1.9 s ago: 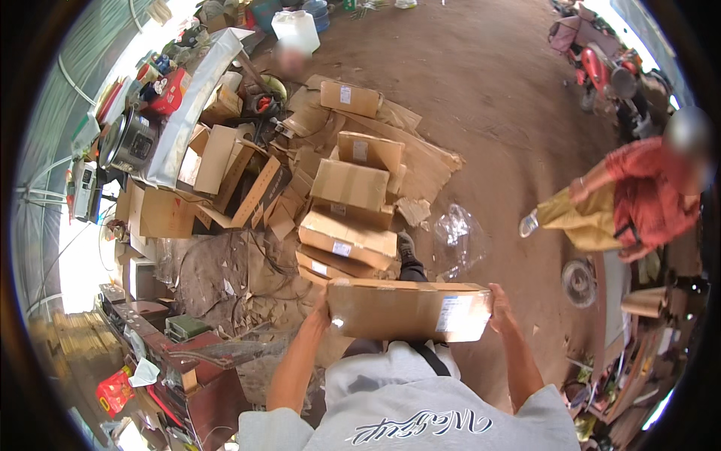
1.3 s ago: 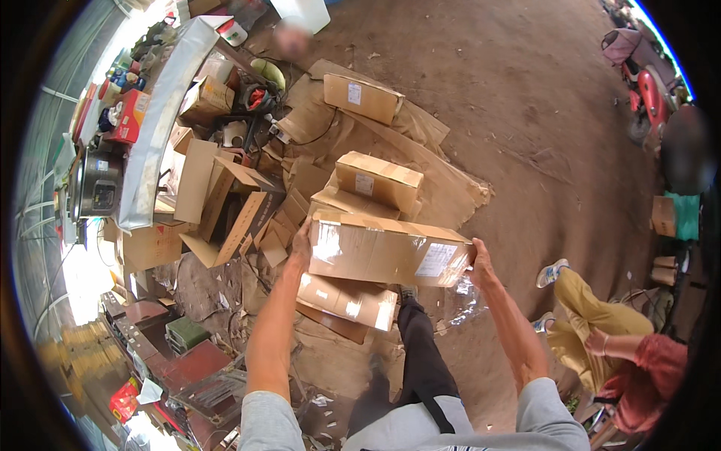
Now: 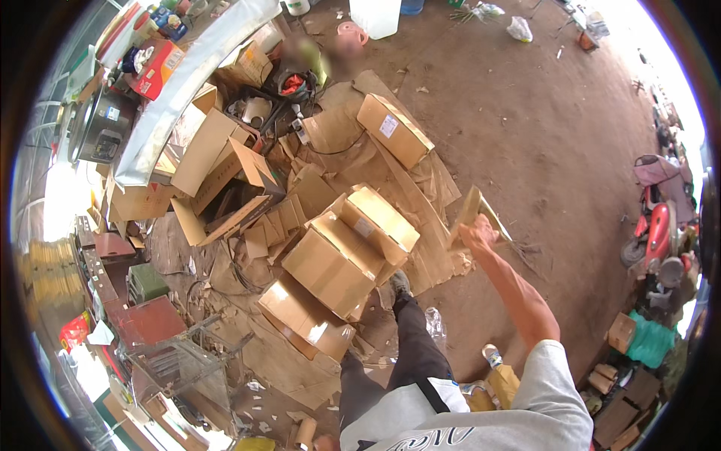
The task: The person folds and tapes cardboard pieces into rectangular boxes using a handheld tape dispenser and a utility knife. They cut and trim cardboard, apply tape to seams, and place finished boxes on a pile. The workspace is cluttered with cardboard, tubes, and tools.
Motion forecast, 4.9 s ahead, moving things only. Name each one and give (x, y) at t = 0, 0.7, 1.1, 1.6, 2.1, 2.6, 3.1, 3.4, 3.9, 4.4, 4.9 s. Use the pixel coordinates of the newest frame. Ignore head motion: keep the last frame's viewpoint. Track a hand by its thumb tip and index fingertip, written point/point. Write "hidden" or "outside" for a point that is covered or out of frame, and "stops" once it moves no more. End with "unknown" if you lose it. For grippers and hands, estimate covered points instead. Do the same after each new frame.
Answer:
sealed cardboard box with shipping label: (475, 216) (380, 167) (389, 179) (389, 179) (389, 179) (389, 179) hidden hidden hidden hidden hidden
left hand: (321, 412)/(323, 412) (345, 392)/(347, 393) (345, 388)/(347, 389) (363, 414)/(363, 414) (350, 437)/(344, 434) outside outside outside outside outside outside
right hand: (460, 227)/(473, 225) (396, 189)/(408, 183) (435, 265)/(438, 266) (439, 313)/(438, 312) (349, 398)/(346, 397) (311, 444)/(311, 444) outside (250, 428)/(251, 427) (249, 408)/(253, 407) (189, 404)/(190, 401) (158, 412)/(153, 410)

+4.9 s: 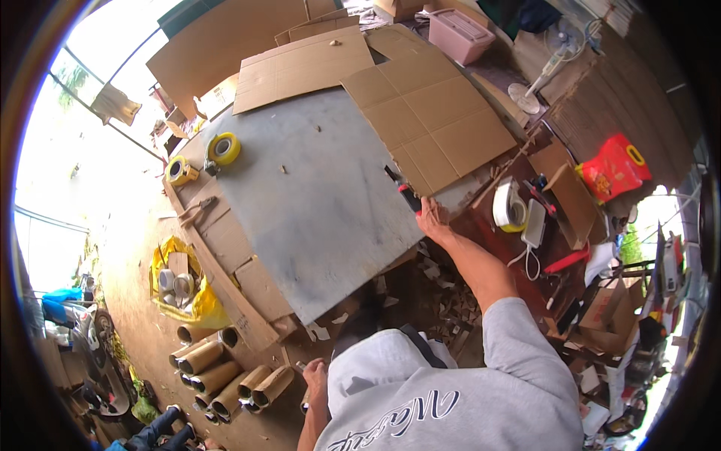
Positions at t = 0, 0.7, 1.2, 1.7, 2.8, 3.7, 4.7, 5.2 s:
red and black utility knife with dark blade: (404, 189) (478, 275) (465, 176) (450, 167) (406, 215) (410, 179) (418, 177) (418, 177)
creased flat cardboard sheet: (426, 118) (426, 118) (433, 111) (407, 120) (337, 196) (310, 199) stops
left hand: (320, 364)/(322, 361) (394, 199)/(386, 177) (411, 209)/(402, 203) (373, 203)/(375, 204) (324, 306)/(327, 304) (428, 376)/(429, 376) (391, 384)/(393, 381) (395, 386)/(396, 383)
right hand: (418, 217)/(423, 205) (471, 290)/(474, 291) (441, 197)/(443, 202) (439, 207)/(439, 206) (415, 230)/(419, 229) (422, 192)/(424, 187) (378, 275)/(370, 269) (325, 321)/(327, 320)

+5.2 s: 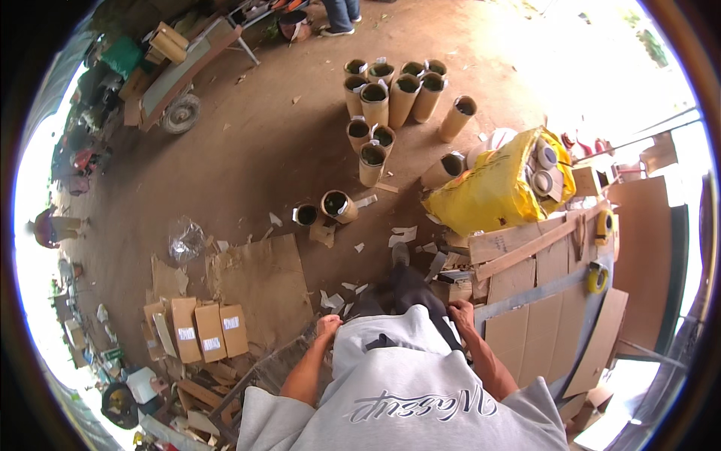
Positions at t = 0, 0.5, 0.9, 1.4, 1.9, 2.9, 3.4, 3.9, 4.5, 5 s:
corrugated cardboard tube: (372, 165) (372, 165) (372, 165) (376, 168) (473, 234) (531, 334) (532, 343) (522, 321) (519, 302) (537, 332)
small white paper label: hidden hidden (375, 144) (394, 148) (566, 263) (535, 386) (532, 382) (529, 379) (526, 402) outside
left hand: (339, 319)/(340, 319) (331, 301)/(330, 305) (353, 278)/(344, 268) (347, 277)/(338, 268) (366, 211)/(389, 223) (551, 288)/(543, 284) (551, 308)/(541, 300) (550, 289)/(540, 278) (552, 275)/(549, 255) (539, 326)/(564, 324)
right hand: (451, 307)/(448, 306) (419, 233)/(417, 233) (387, 178)/(387, 172) (378, 172)/(382, 174) (505, 273)/(518, 287) (527, 380)/(522, 380) (524, 389)/(517, 391) (522, 386)/(521, 384) (522, 405)/(519, 407) outside

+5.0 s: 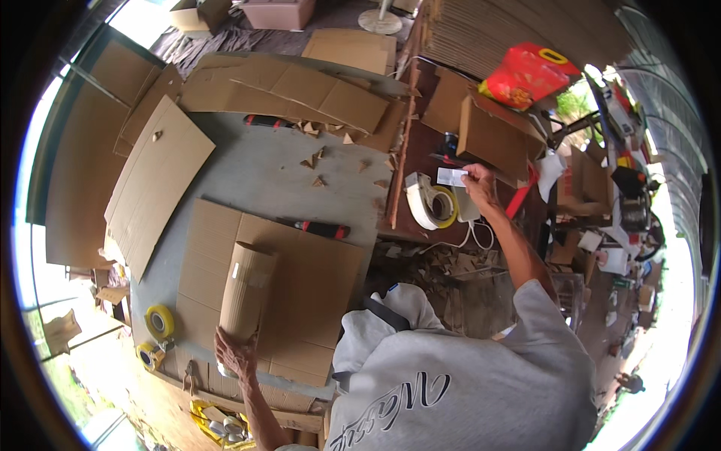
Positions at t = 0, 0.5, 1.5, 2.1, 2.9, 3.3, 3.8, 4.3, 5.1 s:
red and black utility knife with dark blade: (318, 228) (318, 228) (296, 217) (282, 239) (277, 237) (276, 233) (321, 179) (340, 171) (340, 171)
corrugated cardboard tube: (244, 299) (242, 298) (247, 300) (247, 302) (241, 299) (212, 300) stops
small white paper label: (452, 177) (468, 209) hidden hidden hidden hidden hidden hidden hidden
red and black utility knife with silver blade: (448, 159) (448, 159) (448, 159) (448, 159) (448, 159) (448, 159) (448, 159) (448, 159) (320, 177)
left hand: (252, 339)/(216, 327) (253, 335)/(216, 325) (254, 338)/(218, 324) (254, 337)/(218, 324) (250, 336)/(210, 324) (233, 326)/(204, 319) (259, 296)/(243, 279) (259, 277)/(242, 264) (265, 279)/(245, 267)
right hand: (461, 177)/(462, 172) (476, 197)/(481, 192) (310, 229)/(304, 216) (284, 243)/(281, 235) (281, 239)/(283, 236) (284, 239)/(287, 233) (335, 199)/(325, 183) (472, 193)/(475, 181) (325, 188)/(318, 176)

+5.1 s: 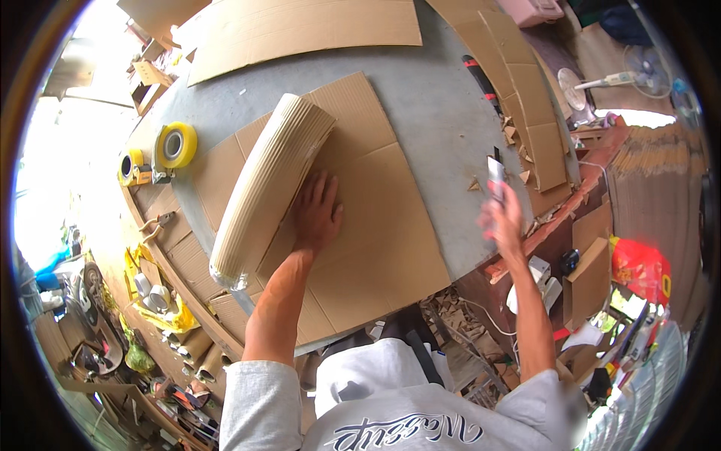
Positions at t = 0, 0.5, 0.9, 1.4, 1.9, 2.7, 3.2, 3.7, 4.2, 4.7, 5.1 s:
corrugated cardboard tube: (268, 186) (268, 186) (268, 186) (248, 172) (190, 273) (196, 276) stops
red and black utility knife with silver blade: (496, 189) (407, 161) (402, 172) (410, 171) (404, 166) (396, 168) (389, 165) (370, 103) (363, 93) stops
left hand: (339, 208)/(334, 179) (336, 205)/(313, 174) (328, 197)/(298, 170) (260, 227)/(211, 189) (211, 297)/(169, 290) (292, 218)/(272, 200) stops
right hand: (492, 203)/(493, 184) (410, 168)/(408, 144) (405, 188)/(408, 159) (410, 178)/(412, 156) (406, 178)/(410, 152) (402, 182)/(402, 156) (396, 182)/(400, 155) (376, 114)/(376, 94) (368, 104)/(365, 85) (364, 106)/(364, 80) (370, 110)/(367, 90)

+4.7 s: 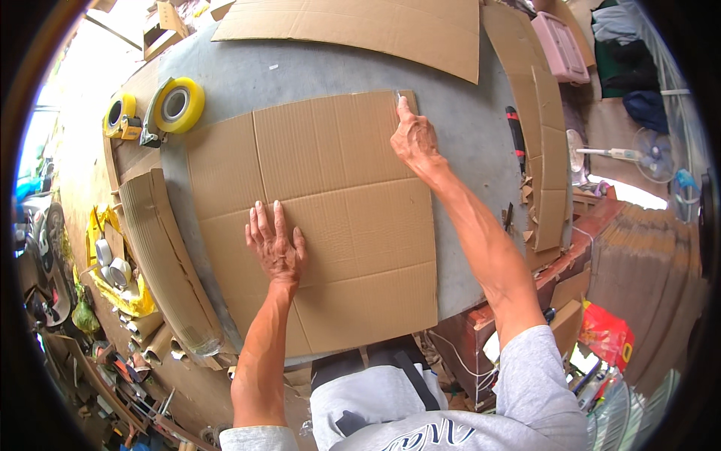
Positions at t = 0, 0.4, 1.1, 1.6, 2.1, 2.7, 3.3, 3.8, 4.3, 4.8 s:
red and black utility knife with silver blade: (400, 108) (402, 115) (408, 141) (410, 164) (413, 186) (416, 201) (417, 221) (418, 243) (417, 263) (418, 279)
right hand: (402, 125)/(409, 99) (407, 132)/(409, 109) (414, 164)/(416, 135) (417, 187)/(420, 157) (419, 207)/(422, 177) (420, 227)/(423, 195) (422, 248)/(426, 217) (421, 270)/(426, 241) (420, 288)/(425, 260) (419, 304)/(424, 279)

